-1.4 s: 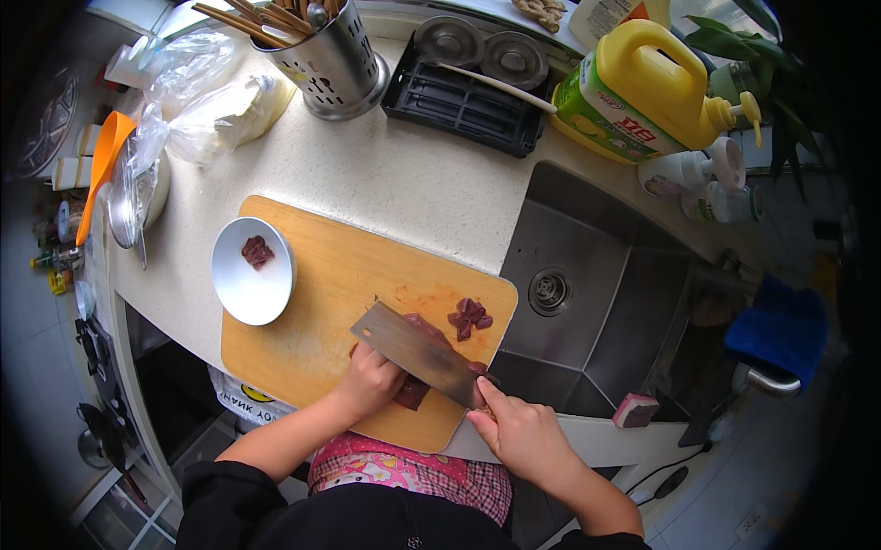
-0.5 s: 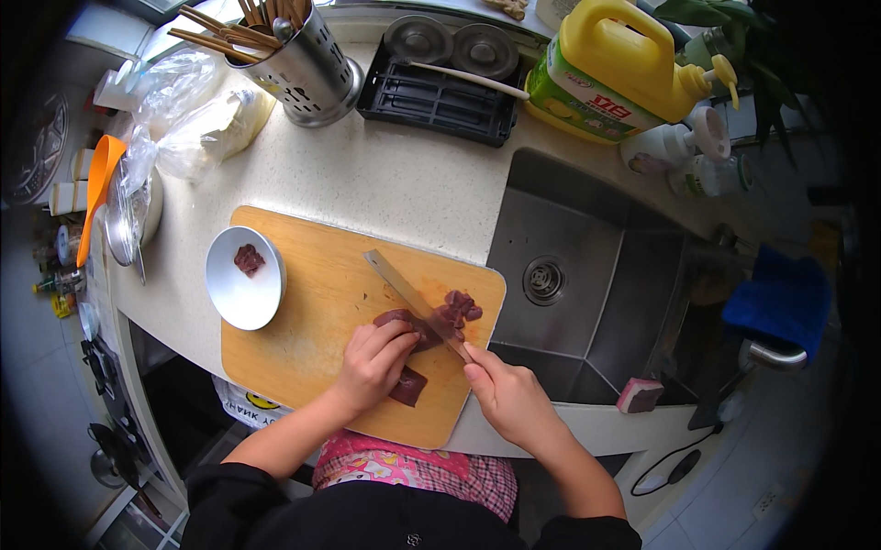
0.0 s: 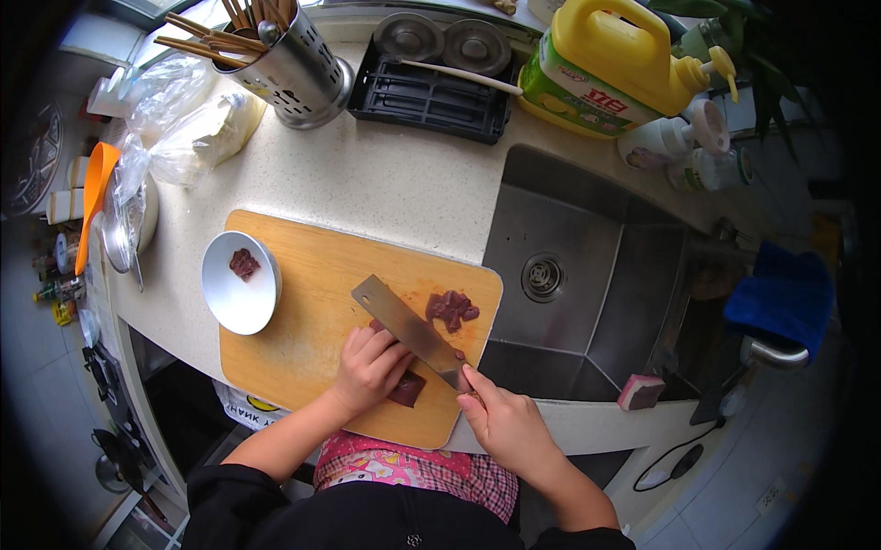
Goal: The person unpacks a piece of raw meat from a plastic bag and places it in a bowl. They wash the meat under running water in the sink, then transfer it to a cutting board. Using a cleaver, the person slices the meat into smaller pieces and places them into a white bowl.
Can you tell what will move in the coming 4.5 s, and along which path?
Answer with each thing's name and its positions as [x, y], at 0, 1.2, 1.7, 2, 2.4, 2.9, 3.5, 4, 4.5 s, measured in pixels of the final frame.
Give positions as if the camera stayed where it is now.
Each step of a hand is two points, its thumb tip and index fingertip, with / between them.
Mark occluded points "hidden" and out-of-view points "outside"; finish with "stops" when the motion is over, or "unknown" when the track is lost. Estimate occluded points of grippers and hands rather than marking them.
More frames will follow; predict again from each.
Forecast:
steel cleaver with black handle: [409, 329] [446, 323] [420, 285] [418, 352] [414, 357] [393, 328] [416, 331] [389, 327] [371, 307]
thick chunk of raw red meat: [391, 330] [411, 330] [410, 330] [424, 333] stops
right hand: [460, 402]/[473, 369] [470, 407]/[476, 381] [460, 377]/[464, 349] [451, 431]/[469, 398] [439, 433]/[464, 400] [423, 403]/[448, 369] [448, 414]/[465, 379] [423, 403]/[446, 368] [410, 387]/[438, 351]

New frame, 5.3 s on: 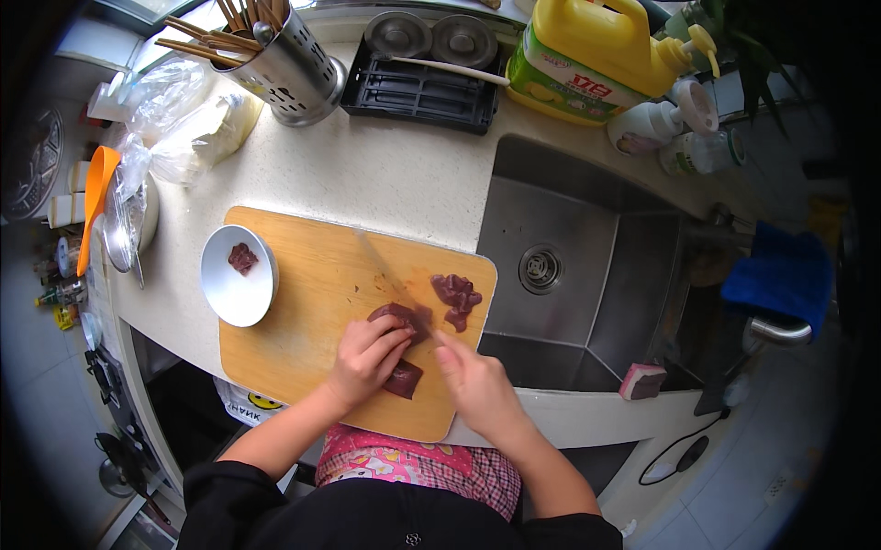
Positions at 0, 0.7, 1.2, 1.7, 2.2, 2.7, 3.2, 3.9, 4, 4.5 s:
steel cleaver with black handle: [398, 286] [391, 324] [362, 297] [388, 296] [491, 275] [526, 288] [492, 309] [286, 306] [276, 308] [423, 318]
thick chunk of raw red meat: [398, 319] [411, 319] [412, 317] [389, 321] [381, 371] stops
pile of raw meat slices: [456, 298] [456, 298] [456, 298] [456, 298] [456, 298] [456, 295] [462, 296] [257, 292] [243, 280] [236, 265]
left hand: [402, 344]/[405, 334] [396, 347]/[399, 333] [398, 346]/[402, 333] [404, 346]/[404, 333] [393, 290]/[410, 275] [442, 291]/[463, 259] [451, 281]/[460, 258] [255, 264]/[255, 243] [241, 249]/[247, 226] [258, 272]/[272, 254]
right hand: [437, 357]/[447, 334] [428, 395]/[450, 362] [402, 373]/[426, 338] [432, 361]/[443, 340] [540, 319]/[518, 378] [563, 327]/[528, 366] [518, 343]/[494, 368] [335, 331]/[337, 369] [327, 323]/[331, 360] [481, 350]/[455, 397]

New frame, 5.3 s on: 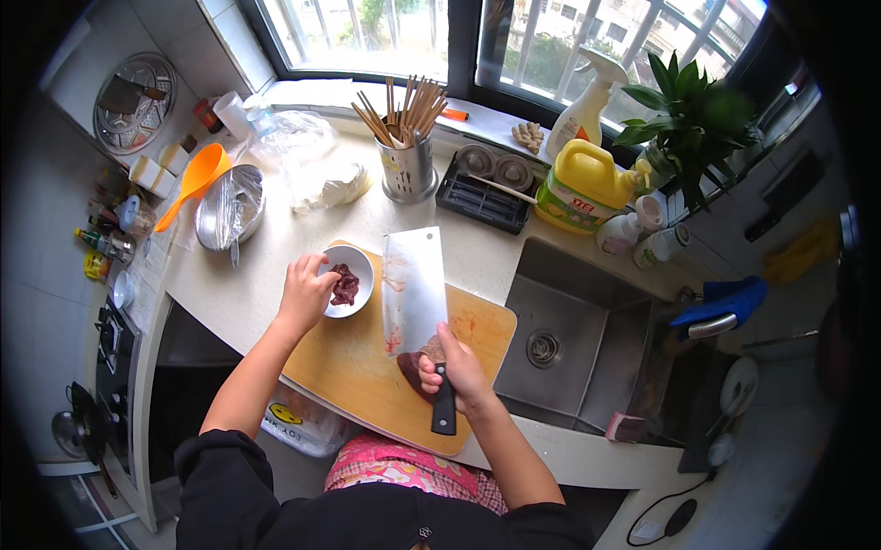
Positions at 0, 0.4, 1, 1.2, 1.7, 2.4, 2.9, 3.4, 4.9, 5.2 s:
steel cleaver with black handle: [416, 297] [503, 333] [488, 351] [488, 354] [491, 348] [491, 350] [497, 344] [509, 358] [474, 366] [471, 373]
thick chunk of raw red meat: [448, 349] [448, 349] [472, 329] [467, 329] [467, 341] [470, 328] stops
left hand: [327, 285]/[338, 275] [425, 341]/[422, 320] [444, 347]/[454, 336] [436, 350]/[441, 334] [449, 356]/[460, 336] [447, 358]/[450, 346] [455, 356]/[455, 349] [456, 367]/[457, 357] [462, 371]/[469, 355] [458, 371]/[466, 355]
right hand: [441, 324]/[431, 350] [498, 389]/[500, 391] [486, 405]/[496, 387] [485, 406]/[496, 390] [491, 403]/[498, 386] [487, 405]/[495, 387] [495, 405]/[505, 388] [501, 419]/[503, 405] [489, 426]/[502, 403] [482, 434]/[499, 409]

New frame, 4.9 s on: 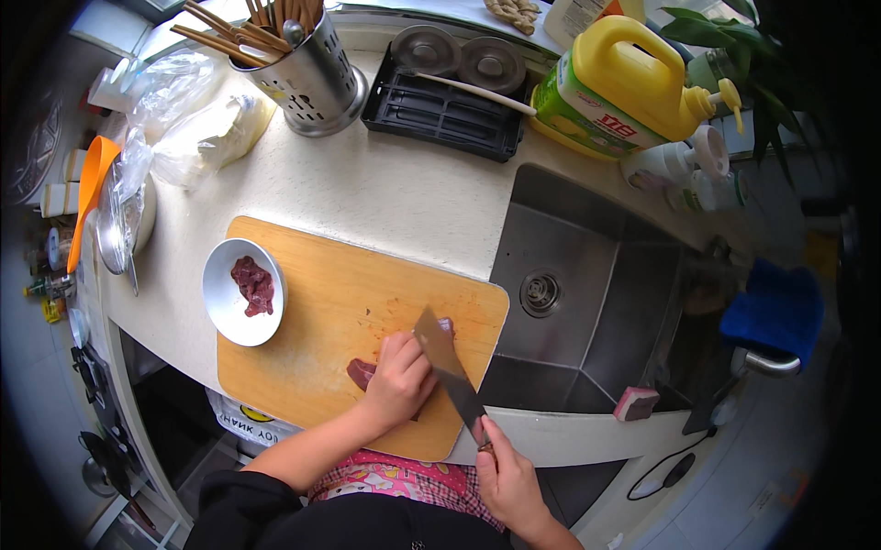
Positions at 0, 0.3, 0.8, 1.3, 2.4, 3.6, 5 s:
steel cleaver with black handle: [449, 368] [446, 377] [432, 360] [429, 356] [403, 316] [421, 368] [426, 317]
thick chunk of raw red meat: [435, 340] [433, 337] [434, 338] [435, 339] hidden [424, 340] [423, 355]
left hand: [434, 371]/[440, 354] [429, 369]/[436, 352] [427, 363]/[436, 343] [428, 363]/[436, 340] [424, 359]/[425, 343] [411, 372]/[417, 354] [419, 366]/[419, 353]
right hand: [474, 454]/[489, 419] [467, 462]/[486, 425] [455, 442]/[475, 408] [453, 436]/[473, 403] [433, 394]/[449, 360] [449, 447]/[469, 407] [460, 397]/[464, 369]

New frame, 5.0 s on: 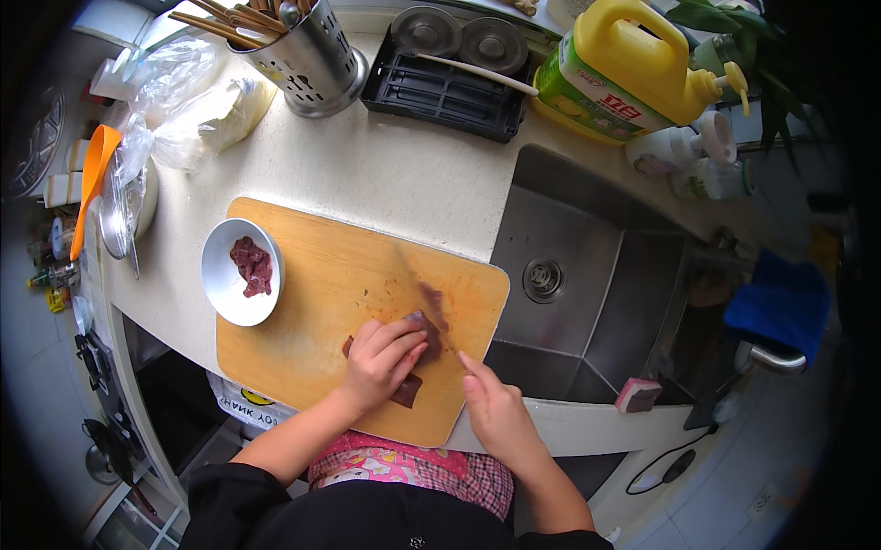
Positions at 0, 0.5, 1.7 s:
steel cleaver with black handle: [425, 298] [434, 307] [368, 293]
right hand: [458, 381]/[463, 354] [474, 399]/[477, 366] [404, 371]/[426, 333]

